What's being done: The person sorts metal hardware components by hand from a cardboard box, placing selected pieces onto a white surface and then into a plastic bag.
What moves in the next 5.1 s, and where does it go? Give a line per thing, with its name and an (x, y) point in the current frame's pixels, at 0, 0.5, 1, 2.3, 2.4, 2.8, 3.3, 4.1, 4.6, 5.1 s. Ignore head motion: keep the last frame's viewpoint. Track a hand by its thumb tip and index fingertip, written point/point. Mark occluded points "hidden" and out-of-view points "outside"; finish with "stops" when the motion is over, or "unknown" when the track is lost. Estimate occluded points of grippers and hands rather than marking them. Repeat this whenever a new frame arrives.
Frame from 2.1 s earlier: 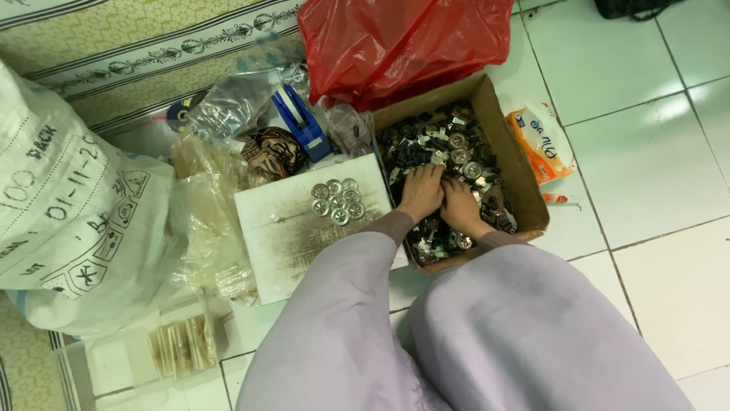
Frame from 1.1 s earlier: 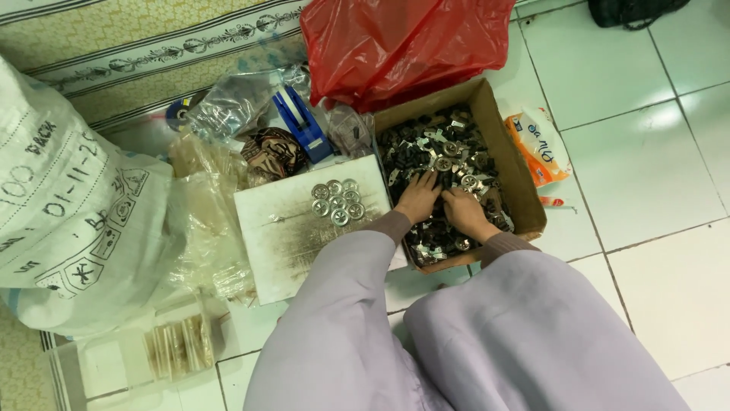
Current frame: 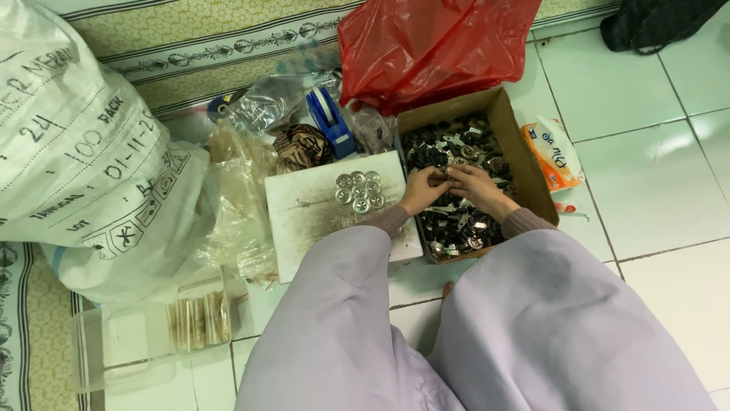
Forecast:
round silver metal disc: (445, 178) (443, 175) (449, 180) (380, 174) (367, 175) hidden hidden hidden hidden hidden
left hand: (452, 180)/(446, 175) (456, 181)/(447, 165) (450, 179)/(445, 168) (379, 173)/(373, 171) (365, 174)/(362, 170) (347, 198)/(344, 191) (341, 201)/(338, 193) (354, 203)/(352, 183) (440, 193)/(444, 175) (443, 216)/(447, 194)
right hand: (444, 166)/(448, 167) (447, 172)/(446, 171) (452, 173)/(449, 172) (381, 172)/(381, 163) (372, 174)/(369, 165) (358, 188)/(357, 177) (369, 199)/(364, 184) (372, 194)/(363, 171) (455, 183)/(470, 168) (449, 211)/(449, 191)

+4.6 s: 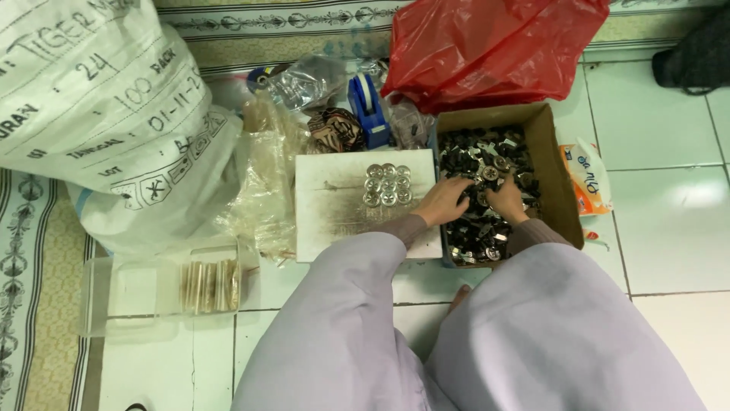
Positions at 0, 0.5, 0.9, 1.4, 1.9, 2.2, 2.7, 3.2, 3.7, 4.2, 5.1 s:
clear plastic bag: hidden hidden hidden hidden hidden hidden hidden hidden (273, 209) (270, 206) (301, 169)
round silver metal disc: hidden hidden hidden (482, 173) (391, 166) hidden hidden hidden hidden hidden hidden
left hand: (469, 197)/(475, 181) (464, 221)/(471, 200) (474, 211)/(473, 195) (484, 167)/(476, 167) (389, 163)/(389, 160) (363, 190)/(366, 188) (358, 196)/(363, 187) (293, 184)/(285, 165) (266, 209)/(253, 203) (252, 194)/(255, 192) (274, 154)/(269, 153)
right hand: (484, 190)/(500, 178) (472, 218)/(475, 198) (482, 205)/(480, 201) (486, 172)/(482, 170) (417, 171)/(425, 150) (391, 206)/(383, 180) (376, 203)/(378, 182) (319, 186)/(311, 169) (258, 200)/(272, 185) (253, 202)/(266, 189) (310, 159)/(312, 156)

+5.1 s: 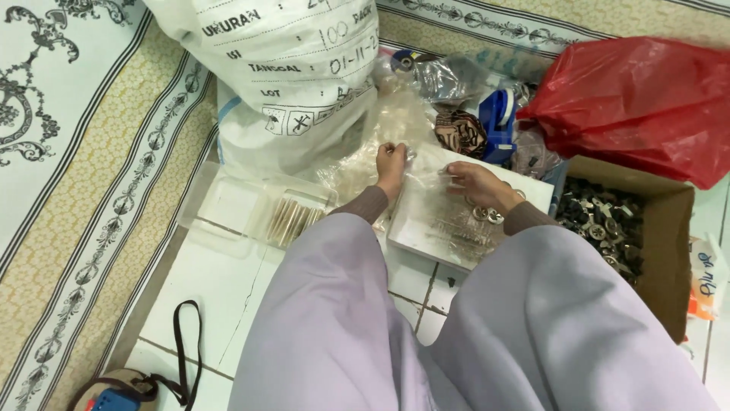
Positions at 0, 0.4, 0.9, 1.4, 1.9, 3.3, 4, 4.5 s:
clear plastic bag: (425, 174) (482, 174) (489, 155) (496, 171) (494, 179) (516, 157) (515, 157) (511, 147)
left hand: (404, 149)/(396, 145) (492, 217)/(490, 151) (481, 149)/(495, 150) (497, 163)/(519, 163) (504, 152)/(515, 164) (501, 187)/(507, 168) (505, 164)/(490, 141) (512, 149)/(524, 151)
right hand: (445, 169)/(446, 167) (495, 156)/(493, 158) (519, 157)/(501, 155) (487, 189)/(513, 162) (507, 174)/(511, 169) (538, 167)/(530, 146) (563, 159)/(516, 152) (512, 168)/(526, 150)

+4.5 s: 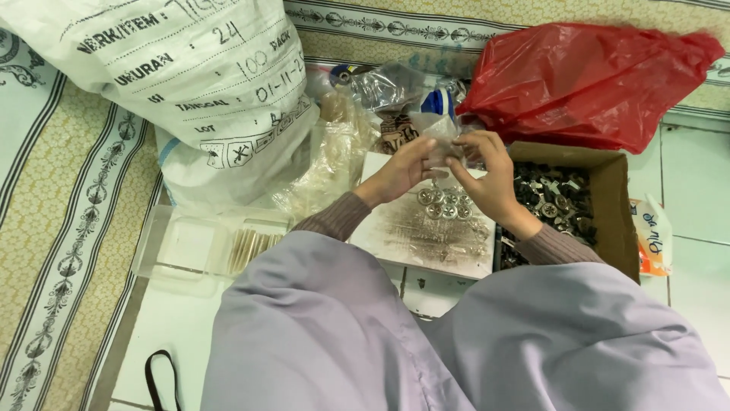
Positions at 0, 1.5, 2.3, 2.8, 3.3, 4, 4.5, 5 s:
clear plastic bag: (439, 139) (419, 160) (379, 87) (387, 112) (380, 122) (381, 126) (392, 136) (413, 137)
left hand: (438, 141)/(451, 141) (399, 140)/(403, 151) (335, 103)/(353, 106) (364, 111)/(378, 117) (369, 114)/(387, 125) (366, 116)/(385, 127) (383, 143)/(381, 138) (435, 163)/(427, 154)
right hand: (446, 158)/(454, 139) (408, 211)/(407, 205) (463, 160)/(463, 154) (476, 156)/(478, 153) (473, 146)/(474, 144) (490, 159)/(487, 161) (437, 144)/(438, 149) (434, 161)/(431, 156)

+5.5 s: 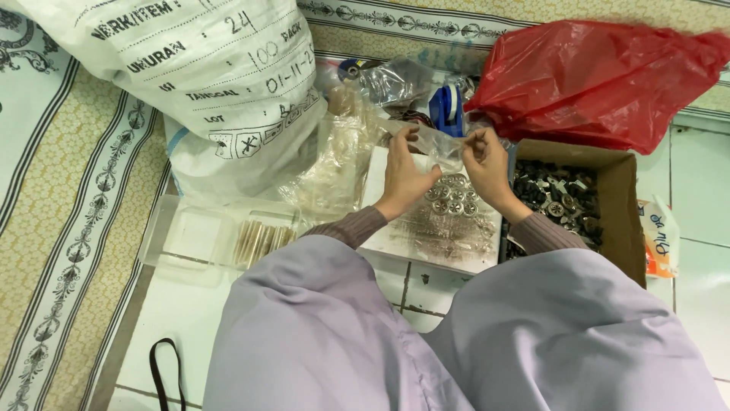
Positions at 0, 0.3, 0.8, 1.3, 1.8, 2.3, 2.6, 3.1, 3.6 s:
clear plastic bag: (436, 146) (424, 125) (415, 148) (417, 156) (419, 149) (416, 147) (360, 121) (430, 211) (437, 204)
round silver metal disc: hidden hidden hidden hidden (455, 171) (467, 149) (466, 179) (465, 186) (460, 175)
left hand: (436, 167)/(417, 126) (443, 162)/(443, 145) (409, 155)/(404, 149) (421, 173)/(416, 170) (423, 171)/(421, 167) (410, 149)/(411, 143) (335, 110)/(340, 109) (425, 197)/(422, 192) (433, 184)/(431, 184)
right hand: (466, 147)/(467, 140) (450, 150)/(443, 151) (439, 200)/(434, 183) (439, 206)/(435, 192) (454, 170)/(457, 164) (465, 141)/(465, 140) (459, 181)/(464, 176) (467, 202)/(465, 184) (458, 175)/(460, 171)

